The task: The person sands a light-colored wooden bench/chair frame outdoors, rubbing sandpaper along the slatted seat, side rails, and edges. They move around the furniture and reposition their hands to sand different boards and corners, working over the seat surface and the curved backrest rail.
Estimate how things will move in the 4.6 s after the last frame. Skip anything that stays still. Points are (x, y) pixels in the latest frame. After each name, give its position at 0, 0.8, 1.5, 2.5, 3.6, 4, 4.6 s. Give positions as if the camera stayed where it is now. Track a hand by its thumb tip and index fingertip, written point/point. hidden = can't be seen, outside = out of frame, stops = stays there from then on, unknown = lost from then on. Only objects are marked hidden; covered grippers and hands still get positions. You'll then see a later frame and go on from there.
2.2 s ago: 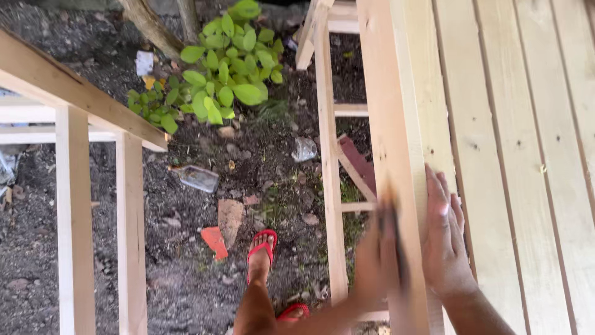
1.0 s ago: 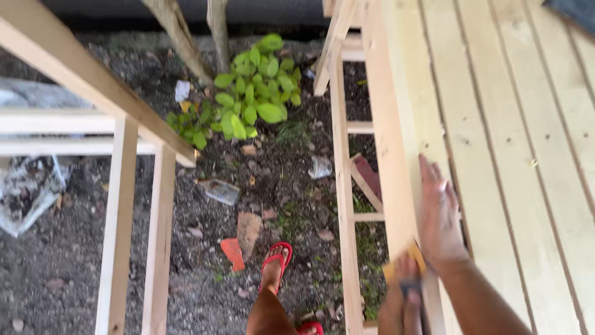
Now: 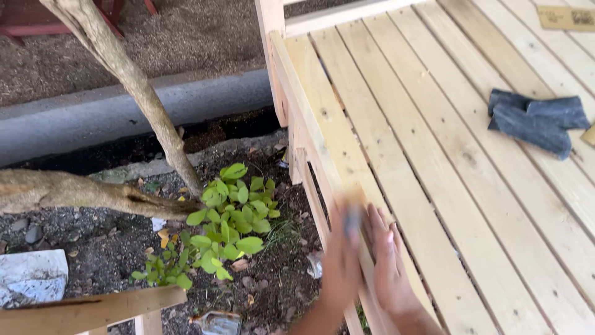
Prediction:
sandpaper sheet, dark grey with tan back: (352, 216) (369, 287) (374, 281) (389, 317) (375, 277) (328, 166) (304, 130)
left hand: (346, 224)/(335, 197) (371, 279)/(377, 269) (371, 274)/(363, 247) (381, 310)/(382, 286) (373, 266)/(361, 237) (332, 183)/(323, 162) (307, 132)/(310, 128)
right hand: (386, 234)/(371, 209) (378, 224)/(366, 199) (376, 221)/(375, 196) (373, 212)/(373, 187) (387, 225)/(367, 205) (373, 163)/(353, 151) (333, 133)/(323, 124)

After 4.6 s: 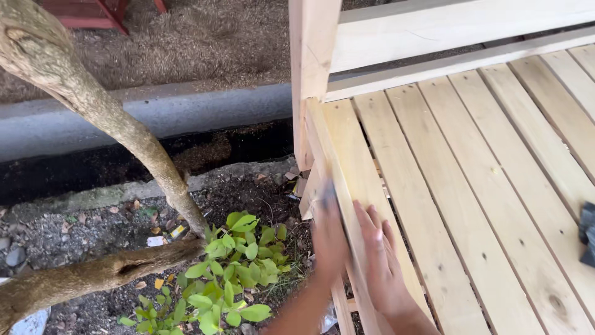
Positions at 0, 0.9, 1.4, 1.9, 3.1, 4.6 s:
sandpaper sheet, dark grey with tan back: (329, 197) (334, 204) (338, 223) (359, 278) (359, 234) (376, 309)
left hand: (334, 205)/(335, 193) (339, 217)/(349, 215) (341, 228)/(351, 230) (354, 272)/(353, 252) (351, 240)/(342, 208) outside/(376, 302)
right hand: (374, 232)/(356, 206) (382, 232)/(371, 206) (381, 232)/(371, 205) (381, 231)/(367, 205) (375, 236)/(366, 209) outside

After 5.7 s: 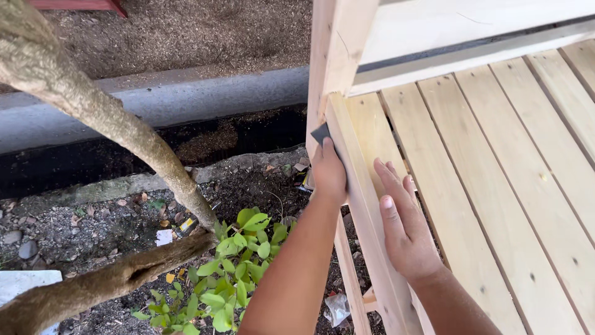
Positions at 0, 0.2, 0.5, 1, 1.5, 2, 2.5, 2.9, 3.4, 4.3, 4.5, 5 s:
sandpaper sheet, dark grey with tan back: (324, 138) (336, 169) (323, 144) (324, 142) outside outside outside outside outside outside outside outside
left hand: (328, 140)/(341, 141) (333, 156)/(341, 156) (326, 145)/(332, 147) (324, 138)/(341, 139) outside outside outside outside outside outside outside outside
right hand: (389, 198)/(381, 168) (388, 197)/(382, 167) (381, 202)/(378, 171) (364, 197)/(364, 167) (362, 161)/(366, 140) outside outside outside outside outside outside outside

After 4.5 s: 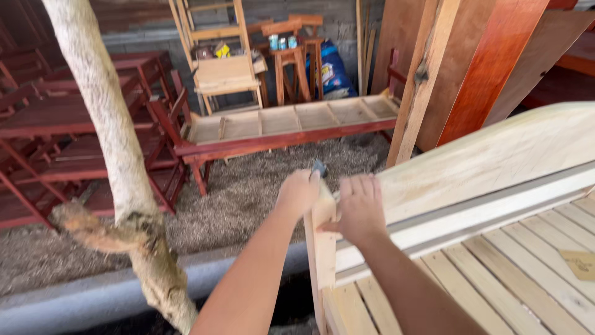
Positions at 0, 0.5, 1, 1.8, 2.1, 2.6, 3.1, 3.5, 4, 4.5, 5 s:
sandpaper sheet, dark grey with tan back: (316, 172) (325, 176) (302, 196) (294, 195) (308, 190) (304, 200) (313, 329) (321, 321) (317, 322) (327, 314) (335, 320)
left hand: (317, 175)/(315, 179) (330, 186)/(331, 181) (330, 209)/(342, 191) (322, 221)/(337, 197) (332, 219)/(343, 195) (323, 223)/(334, 203) (305, 302)/(318, 303) (345, 318)/(334, 315) (349, 328)/(336, 319) (355, 330)/(342, 322) (361, 326)/(349, 317)
right hand: (323, 230)/(341, 179) (337, 231)/(364, 174) (339, 228)/(365, 174) (339, 231)/(365, 177) (339, 230)/(363, 177) (338, 229)/(363, 175) outside/(376, 320) outside outside outside outside

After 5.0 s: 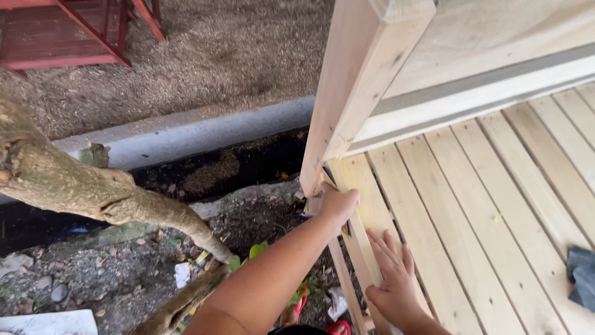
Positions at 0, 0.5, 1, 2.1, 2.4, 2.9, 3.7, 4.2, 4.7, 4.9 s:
sandpaper sheet, dark grey with tan back: (331, 186) (329, 184) (312, 183) (342, 182) (316, 178) (385, 187) (471, 27) outside outside outside
left hand: (360, 193)/(346, 182) (357, 198)/(341, 187) (345, 210)/(336, 191) (353, 210)/(361, 195) (352, 188)/(358, 183) (366, 156)/(381, 167) outside outside outside outside
right hand: (373, 290)/(368, 234) (372, 293)/(367, 237) (357, 298)/(355, 242) (364, 276)/(360, 231) (368, 257)/(380, 234) (359, 227)/(378, 198) (425, 34)/outside outside (446, 11)/outside outside

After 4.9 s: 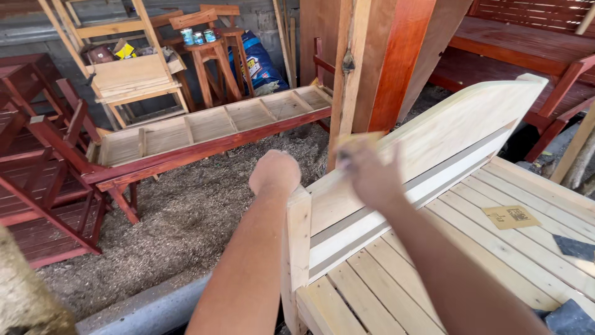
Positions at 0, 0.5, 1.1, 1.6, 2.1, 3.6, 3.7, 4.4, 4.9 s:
sandpaper sheet, dark grey with tan back: (359, 149) (321, 163) (324, 176) (319, 167) (314, 170) (334, 165) (344, 152) (416, 113) (467, 88)
left hand: (286, 156)/(284, 164) (289, 161)/(285, 165) (285, 158)/(284, 163) (283, 157)/(282, 164) (279, 154)/(278, 168) (299, 173)/(293, 179) (308, 170)/(302, 177) (312, 167)/(306, 178) (312, 170)/(306, 181)
right hand: (339, 173)/(325, 157) (312, 187)/(309, 169) (313, 196)/(306, 177) (306, 193)/(303, 175) (306, 190)/(303, 172) (336, 181)/(330, 162) (344, 186)/(336, 165) (407, 131)/(404, 121) (462, 82)/(469, 79)

